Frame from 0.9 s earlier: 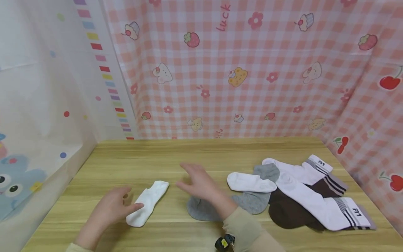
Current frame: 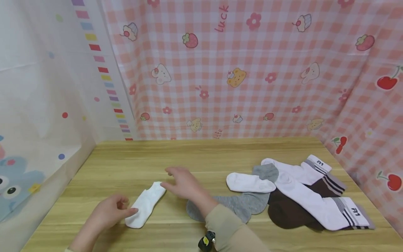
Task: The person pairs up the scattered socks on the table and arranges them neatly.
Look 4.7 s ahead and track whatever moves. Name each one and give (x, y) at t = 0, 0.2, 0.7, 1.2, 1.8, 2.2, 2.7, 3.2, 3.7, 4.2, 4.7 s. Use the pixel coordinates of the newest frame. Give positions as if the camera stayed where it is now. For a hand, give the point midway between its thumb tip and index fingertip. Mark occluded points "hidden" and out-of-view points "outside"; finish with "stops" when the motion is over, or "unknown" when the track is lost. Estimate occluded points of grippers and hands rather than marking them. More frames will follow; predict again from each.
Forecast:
white ankle sock: (145, 204) (145, 204) (145, 204) (146, 205) (146, 206) (146, 206) (145, 200) (149, 190) (156, 184) (168, 181) (183, 176)
left hand: (136, 203) (135, 206) (135, 207) (135, 209) (135, 209) (134, 207) (133, 197) (135, 184) (142, 177) (155, 174) (168, 170)
right hand: (165, 174) (164, 174) (162, 177) (160, 180) (163, 183) (164, 187) (164, 182) (169, 176) (177, 171) (188, 168) (201, 166)

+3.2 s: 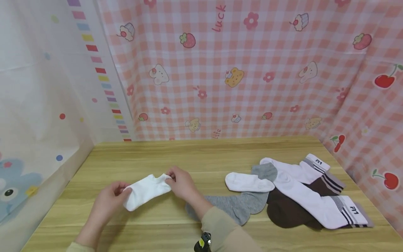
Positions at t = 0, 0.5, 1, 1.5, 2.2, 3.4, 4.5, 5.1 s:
white ankle sock: (147, 191) (154, 185) (166, 181) (181, 176) (196, 166) (209, 154) (211, 160) (211, 162)
left hand: (133, 185) (140, 178) (153, 175) (166, 171) (181, 162) (192, 149) (194, 155) (194, 156)
right hand: (168, 176) (175, 171) (187, 169) (199, 166) (213, 158) (225, 149) (227, 155) (228, 156)

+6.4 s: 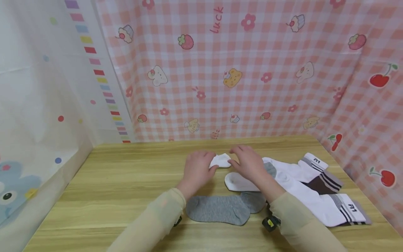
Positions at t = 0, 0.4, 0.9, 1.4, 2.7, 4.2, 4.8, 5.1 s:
white ankle sock: (240, 183) (240, 183) (240, 183) (240, 183) (249, 181) (248, 181) (242, 174) (237, 171)
left hand: (215, 159) (222, 162) (230, 168) (230, 167) (226, 171) (227, 174) (219, 168) (215, 166)
right hand: (227, 156) (232, 158) (245, 158) (253, 163) (262, 177) (261, 177) (257, 170) (253, 166)

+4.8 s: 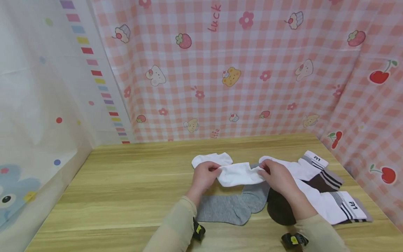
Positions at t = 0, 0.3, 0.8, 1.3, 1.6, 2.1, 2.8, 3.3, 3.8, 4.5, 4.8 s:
white ankle sock: (241, 174) (236, 171) (231, 169) (226, 166) (222, 164) (217, 161) (213, 159) stops
left hand: (219, 167) (215, 166) (211, 165) (207, 162) (202, 160) (197, 157) (195, 156) (194, 157) (193, 158) (192, 158) (189, 157)
right hand: (257, 169) (253, 165) (249, 162) (244, 159) (239, 156) (234, 154) (230, 153) stops

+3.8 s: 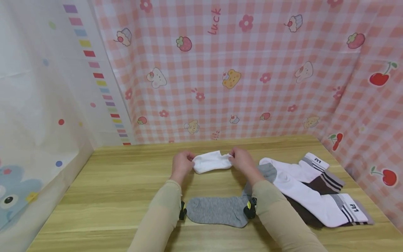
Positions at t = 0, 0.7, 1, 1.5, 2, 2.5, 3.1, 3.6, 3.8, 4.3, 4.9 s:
white ankle sock: (212, 161) (213, 162) (212, 161) (212, 161) (212, 161) (212, 160) (212, 154) (211, 150) stops
left hand: (194, 160) (192, 160) (190, 158) (201, 159) (206, 170) (206, 172) (206, 165) (207, 162) (208, 161) (210, 158) (210, 157)
right hand: (228, 156) (230, 156) (231, 154) (224, 157) (219, 163) (220, 168) (219, 163) (218, 160) (218, 159) (217, 157) (218, 154)

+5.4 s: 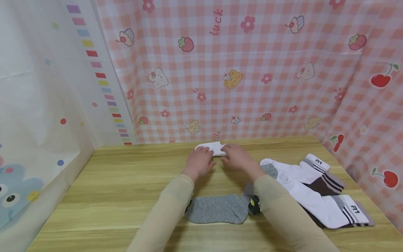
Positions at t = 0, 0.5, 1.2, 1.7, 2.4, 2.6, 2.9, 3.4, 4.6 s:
left hand: (213, 155) (214, 157) (214, 163) (211, 170) (198, 180) (196, 184) (194, 190) (192, 197) (193, 199)
right hand: (219, 153) (221, 155) (223, 159) (228, 165) (231, 181) (231, 185) (232, 188) (232, 196) (231, 198)

